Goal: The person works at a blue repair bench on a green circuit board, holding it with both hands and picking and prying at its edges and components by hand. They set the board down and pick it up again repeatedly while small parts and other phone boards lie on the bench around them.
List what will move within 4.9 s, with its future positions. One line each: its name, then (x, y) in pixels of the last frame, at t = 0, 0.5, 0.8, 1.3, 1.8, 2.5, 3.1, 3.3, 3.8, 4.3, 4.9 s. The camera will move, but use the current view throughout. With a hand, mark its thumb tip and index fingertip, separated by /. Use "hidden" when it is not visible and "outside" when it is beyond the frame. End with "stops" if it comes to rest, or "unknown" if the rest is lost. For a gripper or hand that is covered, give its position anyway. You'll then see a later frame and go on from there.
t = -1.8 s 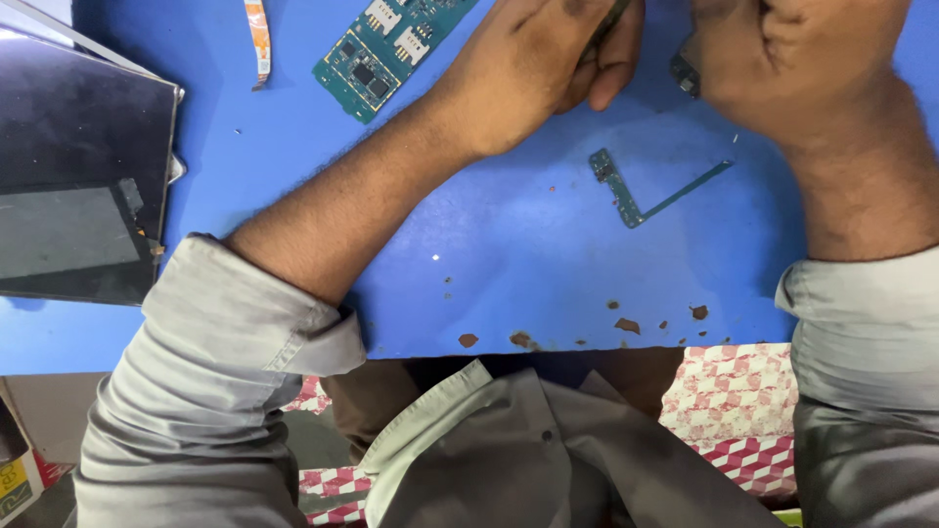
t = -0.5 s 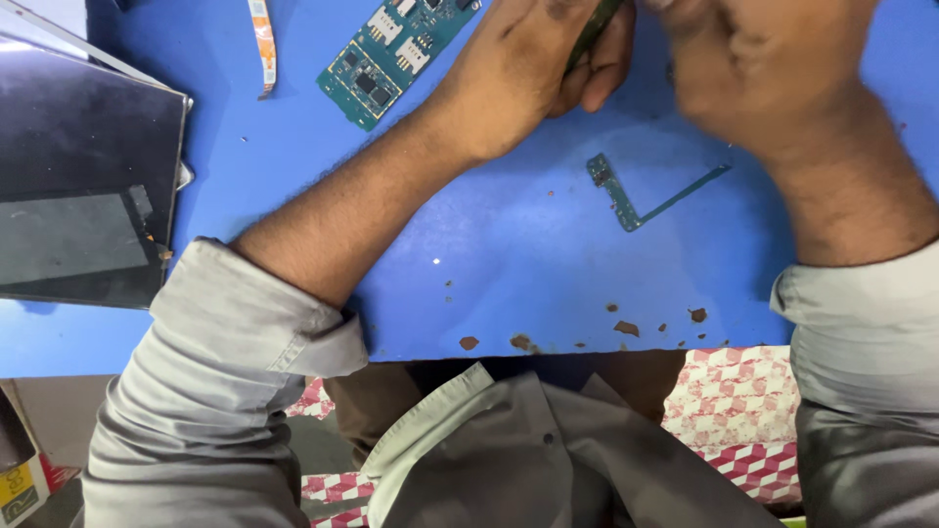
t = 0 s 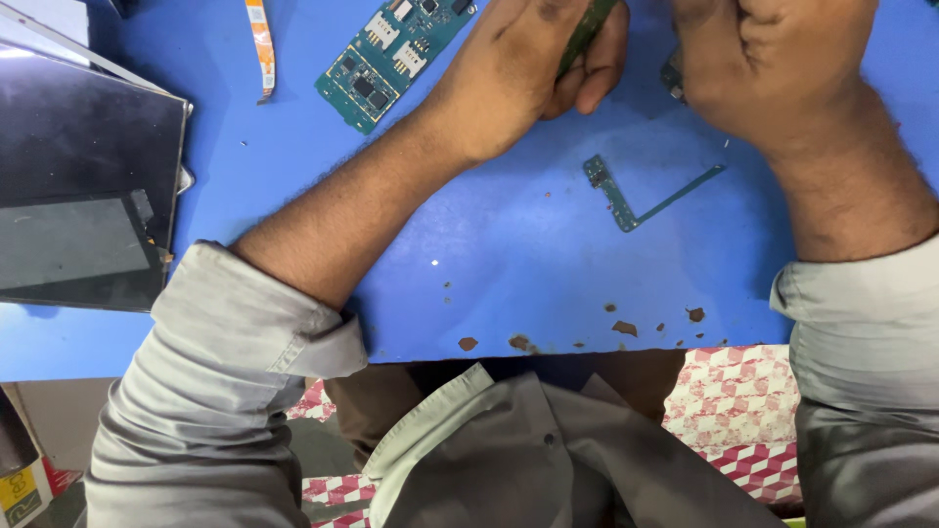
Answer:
left hand: outside/(577, 91) outside/(625, 28) outside/(582, 78) outside/(576, 58) outside/(558, 48) outside/(547, 63) outside/(568, 84) outside/(597, 66) outside/(645, 13) outside/(638, 10) outside
right hand: outside/(685, 23) outside/(657, 30) outside/(666, 34) (683, 4)/(671, 29) (661, 4)/(666, 25) (674, 4)/(670, 28) outside (671, 2)/(669, 7) outside/(652, 8) outside/(675, 2) outside/(712, 16)

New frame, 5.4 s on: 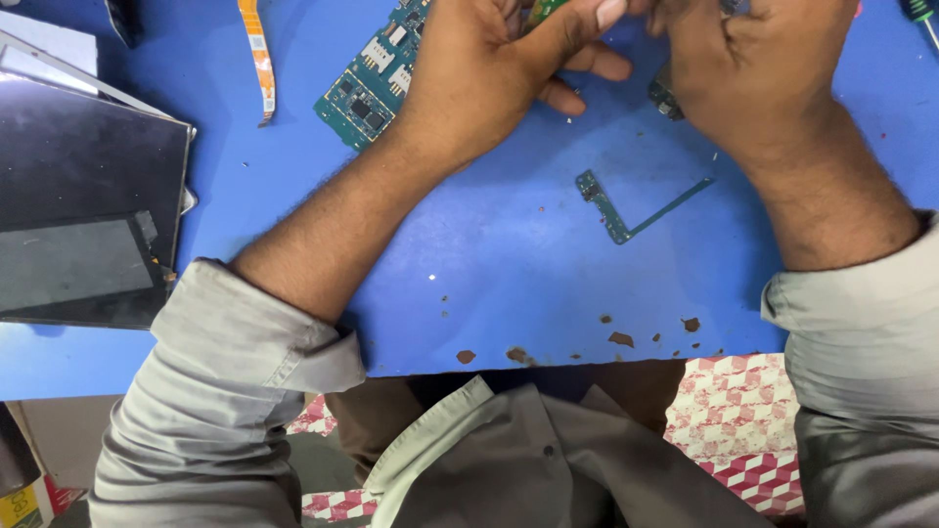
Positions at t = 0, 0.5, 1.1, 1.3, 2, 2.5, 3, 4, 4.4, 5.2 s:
green circuit board with gold pads: (552, 7) (548, 4) (553, 7) (549, 9) (571, 19) (571, 15) (573, 15) outside outside outside
left hand: (591, 2)/outside outside (597, 2)/(596, 25) (591, 2)/(593, 20) (589, 7)/(602, 14) (585, 1)/(606, 0) (591, 1)/(612, 1) outside outside outside
right hand: outside/(669, 11) outside outside/(681, 10) outside/(682, 14) outside/(696, 4) outside/(663, 7) outside/(676, 2) outside outside outside

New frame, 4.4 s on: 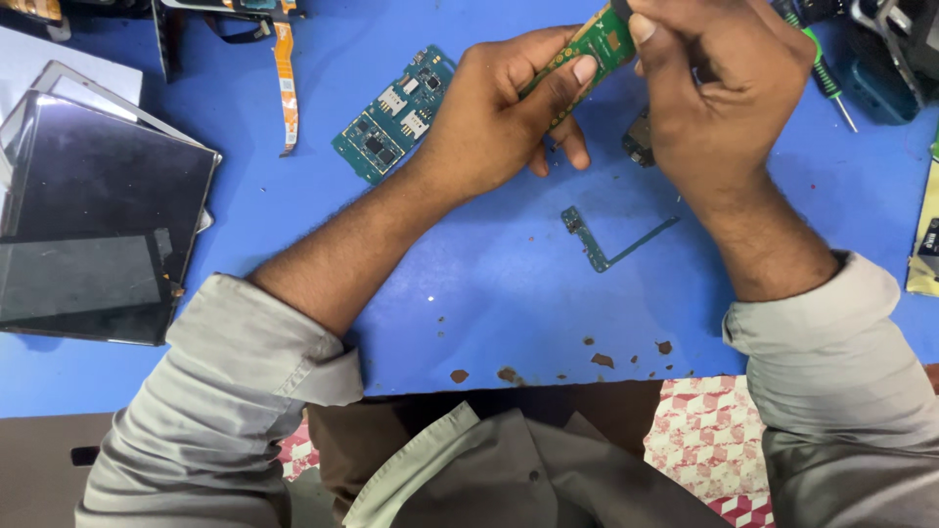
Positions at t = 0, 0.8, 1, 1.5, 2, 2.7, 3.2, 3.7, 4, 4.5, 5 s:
green circuit board with gold pads: (590, 56) (587, 45) (588, 45) (575, 41) (580, 45) (573, 29) (598, 33) (598, 34) (593, 30) (579, 21) (495, 45)
small metal scraper blade: (622, 9) (612, 2) (610, 4) (576, 24) (604, 5) hidden hidden hidden hidden hidden hidden
left hand: (591, 67)/(617, 40) (586, 54)/(617, 31) (588, 55)/(619, 32) (582, 54)/(610, 29) (585, 53)/(612, 34) (580, 44)/(590, 32) (590, 54)/(609, 26) (583, 43)/(613, 30) (583, 37)/(608, 23) (567, 31)/(578, 7) (487, 50)/(496, 71)
right hand: (655, 23)/(644, 13) (645, 24)/(633, 8) (644, 25)/(630, 12) (616, 30)/(607, 24) (618, 23)/(613, 12) (637, 15)/(628, 2) outside/(670, 2) (676, 2)/(667, 7) (665, 7)/(656, 3) outside (583, 10)/outside

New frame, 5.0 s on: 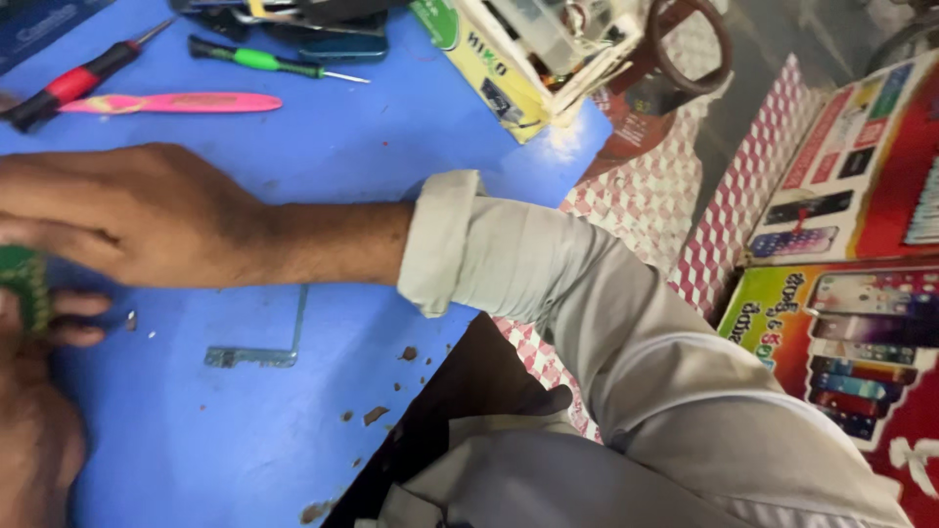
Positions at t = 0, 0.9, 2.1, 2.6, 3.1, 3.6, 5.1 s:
green circuit board with gold pads: (21, 286) (37, 243) (25, 251) (31, 242) (34, 234) (29, 237) (34, 245)
small metal scraper blade: hidden hidden hidden (10, 203) (1, 202) outside outside
left hand: (12, 300)/(59, 296) (35, 256)/(33, 212) (13, 259)/(18, 210) (17, 259)/(14, 208) (16, 256)/(24, 206) (7, 258)/(19, 208) (21, 259)/(25, 212)
right hand: (9, 235)/outside (54, 199)/(54, 209) (52, 205)/(41, 210) (44, 202)/(37, 205) (18, 201)/(28, 206) (25, 195)/(24, 200) (22, 215)/(11, 212)

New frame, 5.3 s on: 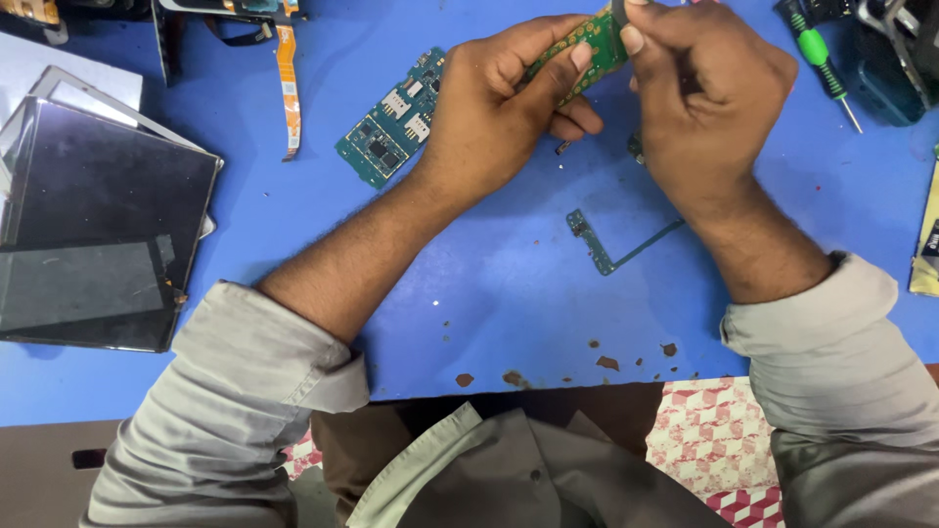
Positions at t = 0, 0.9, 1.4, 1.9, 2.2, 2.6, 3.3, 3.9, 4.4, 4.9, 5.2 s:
green circuit board with gold pads: (585, 53) (588, 52) (591, 50) (593, 54) (594, 51) (596, 52) (595, 48) hidden hidden (671, 4) (632, 18)

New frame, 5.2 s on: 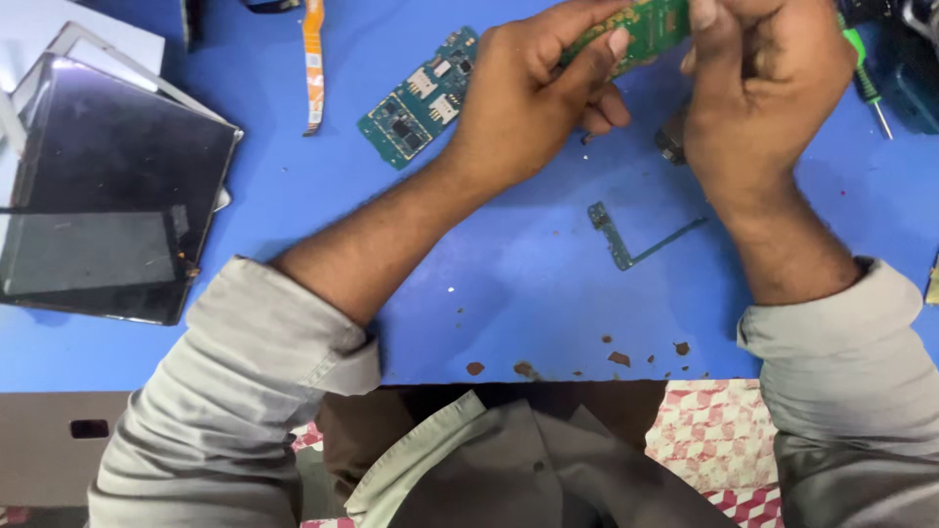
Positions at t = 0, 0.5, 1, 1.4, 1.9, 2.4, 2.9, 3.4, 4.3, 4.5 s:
green circuit board with gold pads: (638, 32) (624, 45) (623, 43) (628, 39) (631, 39) (624, 42) (625, 48) (623, 63) (618, 72) (619, 72)
left hand: (624, 38)/(650, 7) (612, 44)/(635, 30) (609, 44)/(634, 21) (605, 44)/(632, 10) (608, 45)/(635, 15) (607, 43)/(635, 18) (613, 48)/(635, 41) (616, 49)/(635, 50) (601, 53)/(621, 64) (604, 50)/(621, 62)
right hand: (711, 17)/(715, 28) (698, 31)/(688, 44) (707, 25)/(702, 42) (712, 21)/(705, 32) (717, 18)/(707, 35) (702, 28)/(691, 37) (699, 30)/(688, 56) (704, 46)/(684, 79) stops

